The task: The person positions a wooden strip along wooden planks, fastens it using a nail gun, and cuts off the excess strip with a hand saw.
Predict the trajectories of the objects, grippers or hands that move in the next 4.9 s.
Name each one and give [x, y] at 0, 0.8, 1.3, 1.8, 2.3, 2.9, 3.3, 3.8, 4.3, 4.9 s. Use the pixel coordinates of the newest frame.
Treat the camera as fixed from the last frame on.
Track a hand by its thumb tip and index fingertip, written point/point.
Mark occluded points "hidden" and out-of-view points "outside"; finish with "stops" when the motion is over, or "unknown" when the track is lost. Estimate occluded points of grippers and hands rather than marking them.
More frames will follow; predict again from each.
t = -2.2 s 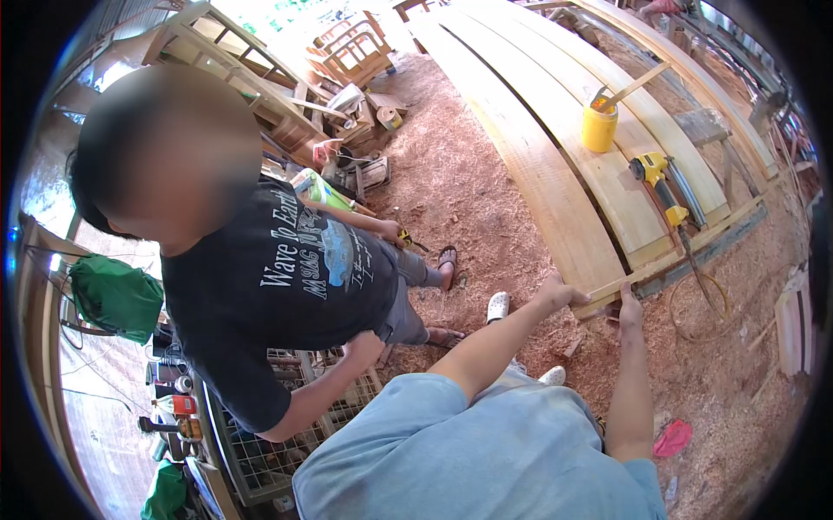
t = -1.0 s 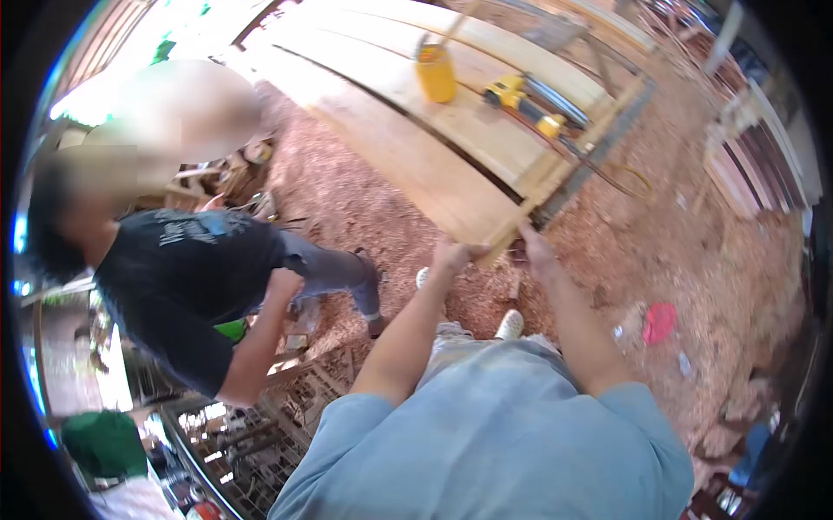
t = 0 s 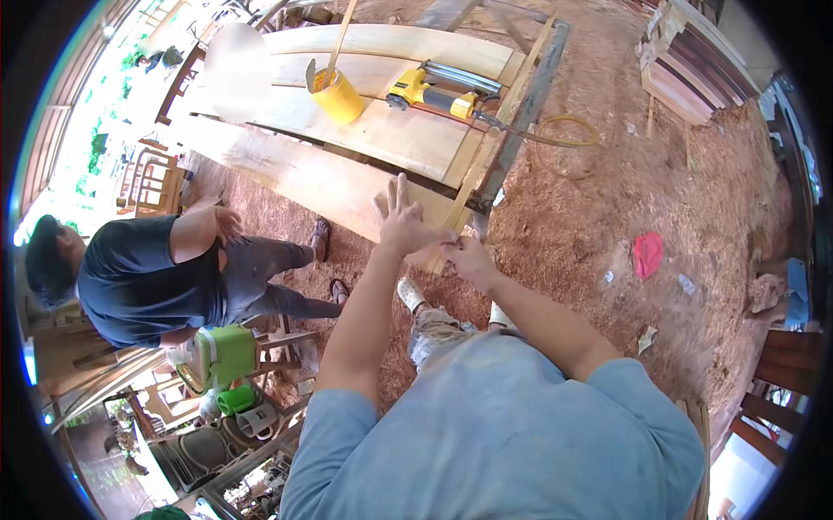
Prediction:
long thin wooden strip: [495, 133] [494, 125] [494, 118] [495, 118] [496, 123] [500, 124] [507, 115] [502, 122] stops
left hand: [451, 234]/[416, 212] [452, 231]/[425, 214] [453, 232]/[424, 214] [452, 231]/[425, 213] [446, 234]/[424, 217] [433, 219]/[419, 209] [462, 236]/[446, 191] [456, 233]/[423, 212] stops
right hand: [442, 243]/[440, 248] [460, 239]/[452, 200] [471, 224]/[455, 205] [468, 234]/[448, 215] [509, 217]/[510, 213] [501, 271]/[507, 273] [524, 298]/[532, 296] [527, 285]/[532, 294] [532, 288]/[533, 295] [534, 282]/[536, 289]

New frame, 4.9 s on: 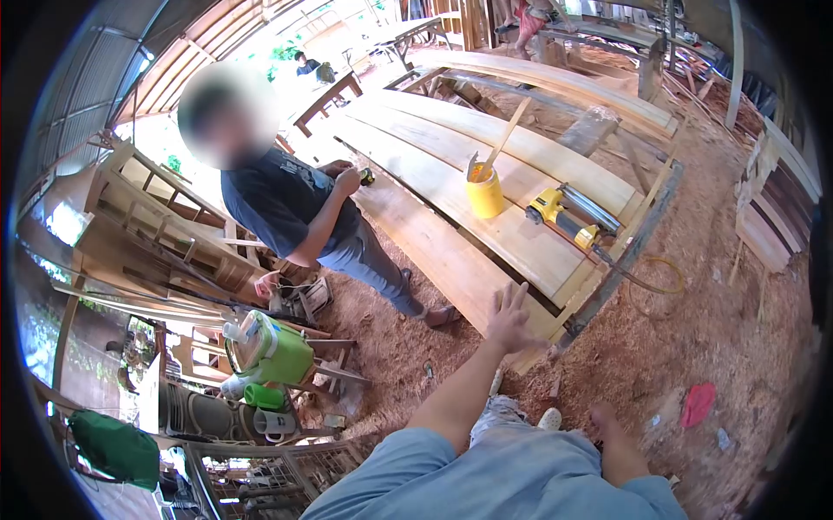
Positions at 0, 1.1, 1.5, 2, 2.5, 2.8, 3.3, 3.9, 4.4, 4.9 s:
long thin wooden strip: [612, 257] [610, 258] [609, 259] [610, 258] [609, 258] [610, 258] [613, 258] [611, 260] [608, 266] [602, 271]
right hand: [589, 407]/[588, 414] [588, 404]/[585, 413] [588, 405]/[585, 415] [588, 405]/[586, 413] [588, 405]/[587, 412] [588, 407]/[587, 413] [585, 394]/[582, 402] [553, 323]/[551, 327] stops

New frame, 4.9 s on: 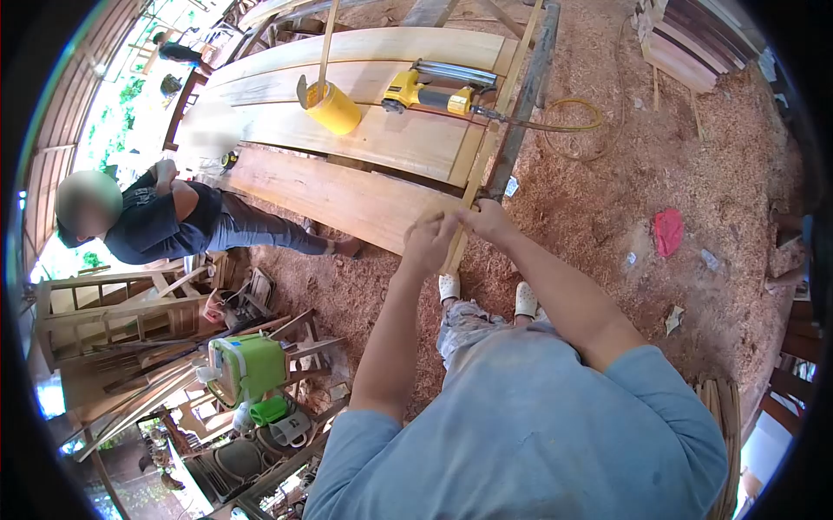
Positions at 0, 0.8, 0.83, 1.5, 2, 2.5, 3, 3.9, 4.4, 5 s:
left hand: [453, 214]/[452, 218] [454, 227]/[427, 210] [456, 228]/[430, 211] [459, 223]/[448, 219] [463, 237]/[440, 226] stops
right hand: [457, 209]/[461, 209] [456, 205]/[461, 212] [457, 205]/[461, 212] [459, 205]/[459, 210] [459, 209]/[459, 210] [462, 211]/[466, 215] [491, 223]/[488, 240] [498, 235]/[493, 237] [476, 217]/[481, 223] [478, 220]/[483, 229]

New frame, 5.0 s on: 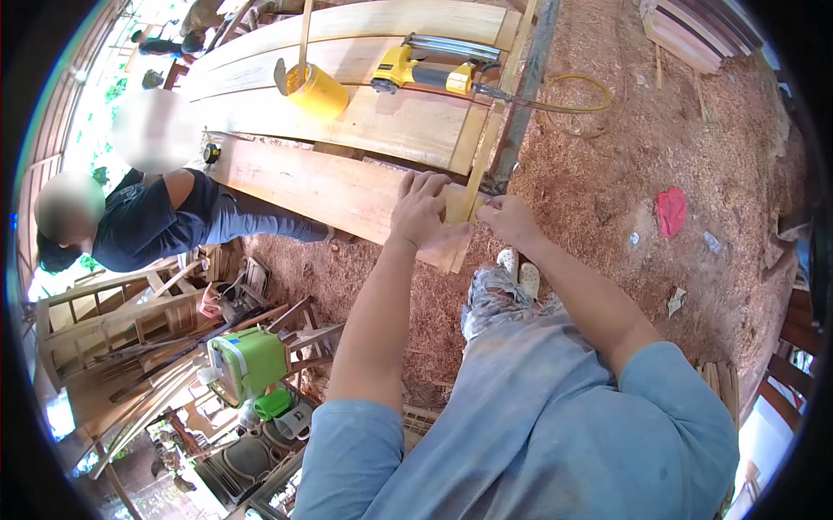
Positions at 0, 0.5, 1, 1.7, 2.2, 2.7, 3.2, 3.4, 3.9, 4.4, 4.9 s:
long thin wooden strip: [495, 118] [496, 108] [504, 100] [503, 89] [500, 87] [498, 98] [496, 107] [497, 108] [496, 113] [489, 118] [496, 116]
left hand: [468, 226]/[439, 213] [468, 228]/[442, 208] [468, 228]/[441, 214] [468, 228]/[443, 214] [468, 228]/[441, 215] [467, 228]/[442, 207] [465, 225]/[441, 212] [463, 219]/[432, 204] [446, 242]/[443, 244] [451, 246]/[451, 249] [436, 265]/[436, 272]
right hand: [482, 209]/[488, 218] [476, 203]/[482, 211] [481, 203]/[484, 204] [481, 206]/[481, 207] [481, 205]/[480, 208] [482, 195]/[481, 202] [459, 197]/[460, 195] [456, 196]/[460, 197] [455, 201]/[464, 192] [458, 224]/[463, 210] [459, 229]/[461, 228]

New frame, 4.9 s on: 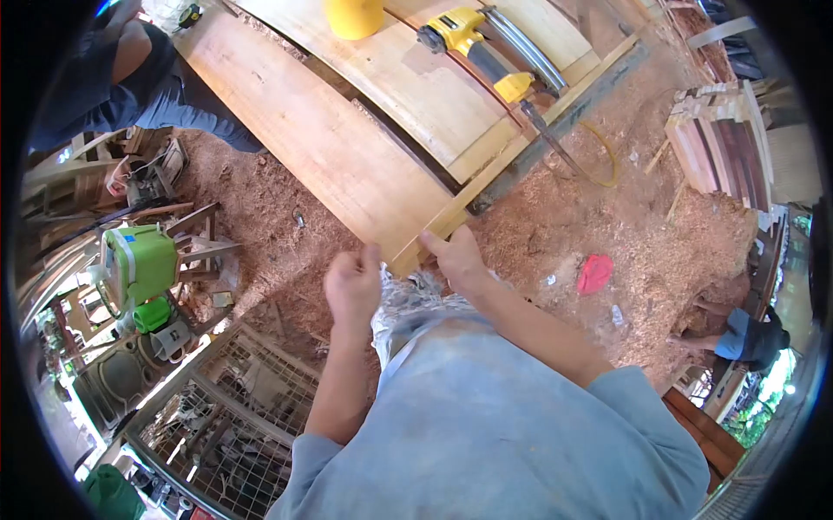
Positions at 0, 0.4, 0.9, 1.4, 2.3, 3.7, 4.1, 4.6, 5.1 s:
yellow pneumatic nail gun: [482, 55] [482, 55] [482, 55] [482, 55] [482, 55] [482, 55] [480, 46] [615, 146] [482, 373]
long thin wooden strip: [522, 140] [523, 140] [513, 148] [515, 146] [528, 134] [524, 138] [522, 141] [523, 141] [511, 153]
left hand: [379, 252]/[375, 258] [439, 179]/[442, 191] [405, 222]/[409, 235] [360, 258]/[353, 277] [416, 240]/[414, 227] [406, 247]/[396, 252] [398, 252]/[369, 253] [405, 243]/[403, 227] [407, 258]/[426, 249]
right hand: [422, 229]/[422, 226] [419, 226]/[421, 211] [420, 224]/[420, 234] [418, 226]/[417, 237] [418, 228]/[414, 224] [465, 203]/[474, 190] [466, 59]/[478, 26] [589, 162]/[608, 140] [451, 389]/[473, 361]

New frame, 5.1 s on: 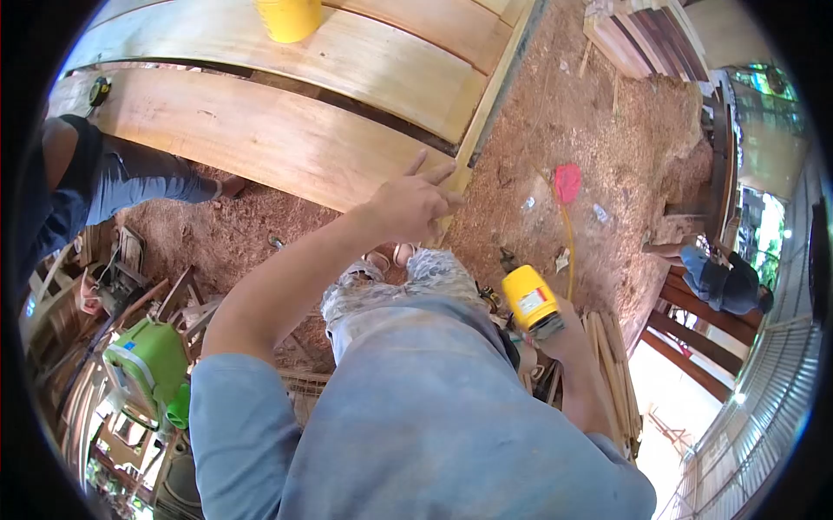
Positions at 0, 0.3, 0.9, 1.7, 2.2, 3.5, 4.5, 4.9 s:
yellow pneumatic nail gun: [534, 302] [474, 314] [461, 300] [460, 301] [458, 300] [545, 151] [403, 93] hidden
long thin wooden strip: [488, 101] [481, 118] [473, 126] [475, 125] [479, 114] [484, 103] hidden hidden
left hand: [429, 228]/[441, 214] [435, 223]/[449, 207] [441, 218]/[452, 205] [447, 218]/[455, 205] [456, 202]/[452, 193] [449, 201]/[452, 180] [383, 220]/[383, 218] [370, 201]/[372, 196]
right hand: [516, 327]/[522, 295] [471, 325]/[468, 286] [458, 321]/[459, 271] [457, 327]/[461, 276] [456, 330]/[459, 282] [533, 179]/[540, 160] [430, 137]/[430, 111] [477, 130]/[475, 113]

